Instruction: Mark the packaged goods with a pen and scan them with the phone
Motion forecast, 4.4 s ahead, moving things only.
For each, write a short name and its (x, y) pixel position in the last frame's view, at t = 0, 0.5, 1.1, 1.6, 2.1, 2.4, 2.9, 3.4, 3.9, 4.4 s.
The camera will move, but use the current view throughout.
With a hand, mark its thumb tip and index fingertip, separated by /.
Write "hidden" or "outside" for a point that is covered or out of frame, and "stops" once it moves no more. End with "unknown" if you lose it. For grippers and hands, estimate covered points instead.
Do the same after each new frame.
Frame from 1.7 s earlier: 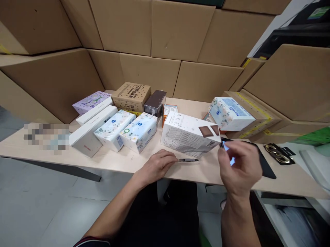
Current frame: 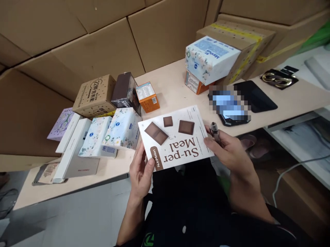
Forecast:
white Super Meal box: (175, 138) (170, 125) (173, 124) (172, 131) (176, 129) (177, 127) (172, 129) (171, 129) (171, 128) (174, 127)
black and clear pen: (216, 134) (217, 124) (220, 123) (217, 116) (264, 122) (292, 104) (195, 93) (188, 97) (187, 97) (224, 92)
left hand: (152, 159)/(143, 141) (156, 151)/(144, 137) (135, 153)/(139, 130) (151, 150)/(135, 138) (161, 159)/(161, 151) (180, 151)/(184, 143) (191, 145)/(183, 130) stops
right hand: (203, 139)/(200, 129) (201, 134)/(201, 116) (217, 127)/(207, 130) (206, 126)/(204, 120) (241, 124)/(232, 120) (297, 96)/(236, 105) (176, 101)/(177, 105) (174, 103)/(175, 110) (173, 104)/(175, 111) (201, 88)/(194, 92)

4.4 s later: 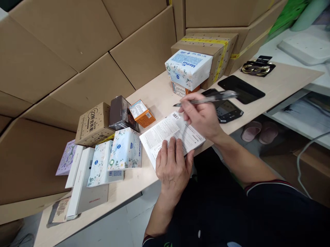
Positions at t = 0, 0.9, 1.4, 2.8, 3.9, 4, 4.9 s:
rugged black scanner phone: (224, 108) (218, 105) (217, 107) (176, 127) (176, 128) (176, 128) (229, 106)
white Super Meal box: (172, 139) (172, 139) (174, 140) (163, 143) (164, 143) (164, 144) (174, 138)
black and clear pen: (206, 99) (193, 113) stops
left hand: (191, 151)/(182, 139) (189, 151)/(180, 141) (183, 145)/(181, 139) (173, 146)/(159, 129) (171, 145)/(156, 129) (171, 145)/(154, 129) (178, 146)/(170, 133)
right hand: (185, 100)/(181, 104) (209, 117)/(227, 94) (214, 119)/(227, 100) (180, 145)/(186, 123) (180, 145)/(186, 123) (181, 144)/(185, 124) (223, 120)/(234, 101)

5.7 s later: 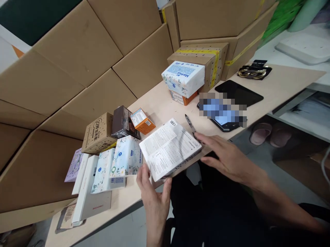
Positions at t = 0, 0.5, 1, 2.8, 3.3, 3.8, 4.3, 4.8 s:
white Super Meal box: (170, 149) (167, 144) (160, 101) (150, 108) stops
black and clear pen: (191, 125) (191, 125) (191, 125) (191, 125) (191, 125) (191, 125) (191, 125) (188, 117)
floral tissue pack: (183, 78) (183, 78) (183, 78) (162, 144) (163, 143) (164, 143) (165, 146) (166, 148)
left hand: (167, 177)/(147, 163) (150, 165)/(130, 158) (170, 155)/(162, 144) unknown
right hand: (200, 157)/(194, 135) (195, 152)/(186, 137) (170, 111)/(180, 95) (179, 135)/(177, 132) (183, 134)/(182, 135) (184, 123)/(184, 123) (186, 125)/(181, 128) (191, 123)/(186, 121)

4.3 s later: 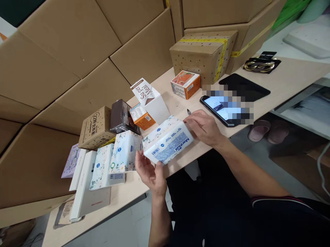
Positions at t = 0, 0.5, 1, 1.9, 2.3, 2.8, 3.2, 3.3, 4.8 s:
rugged black scanner phone: (225, 108) (225, 108) (225, 108) (225, 108) (225, 108) (225, 108) (225, 108) (225, 108) (214, 111)
black and clear pen: (189, 113) (193, 111) (221, 104) (193, 120) (188, 120) (188, 121) (221, 116) (224, 112) (188, 116)
floral tissue pack: (168, 141) (169, 143) (169, 142) (162, 146) (162, 148) (162, 148) (165, 146) (166, 145) (164, 137)
left hand: (159, 161)/(137, 153) (164, 160)/(157, 151) (163, 158)/(159, 152) (160, 162)/(158, 152) (159, 163)/(159, 153) (159, 162)/(158, 153) (164, 161)/(159, 153) (169, 158)/(159, 152) (182, 159)/(182, 146)
right hand: (189, 120)/(184, 123) (194, 118)/(188, 116) (213, 98)/(208, 105) (174, 124)/(176, 130) (172, 126)/(175, 134) (171, 126)/(175, 135) (191, 113)/(188, 118) (200, 109)/(196, 106) (212, 124)/(225, 104)

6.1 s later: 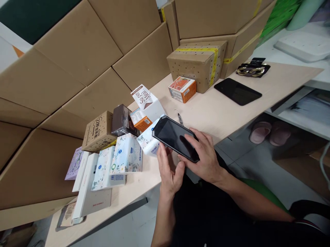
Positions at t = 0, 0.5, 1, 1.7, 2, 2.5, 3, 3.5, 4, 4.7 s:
rugged black scanner phone: (176, 139) (175, 138) (168, 139) (169, 140) (174, 135) (199, 116) (202, 117) (204, 120) stops
floral tissue pack: (150, 141) (150, 141) (150, 141) (150, 141) (150, 141) (150, 141) (150, 141) (161, 136) (162, 136) (160, 142)
left hand: (181, 163)/(160, 143) (179, 165)/(159, 145) (175, 165)/(151, 146) (178, 164)/(151, 147) (179, 166)/(155, 148) (176, 165)/(155, 151) (163, 167)/(150, 166) (158, 156)/(143, 148) (167, 153)/(147, 142) (165, 157)/(150, 151)
right hand: (180, 153)/(185, 135) (179, 153)/(183, 137) (172, 155)/(176, 140) (173, 155)/(177, 140) (178, 150)/(183, 136) (197, 129)/(204, 115) (198, 127)/(203, 114) (220, 100)/(237, 85) (225, 98)/(240, 86) (175, 95)/(181, 85)

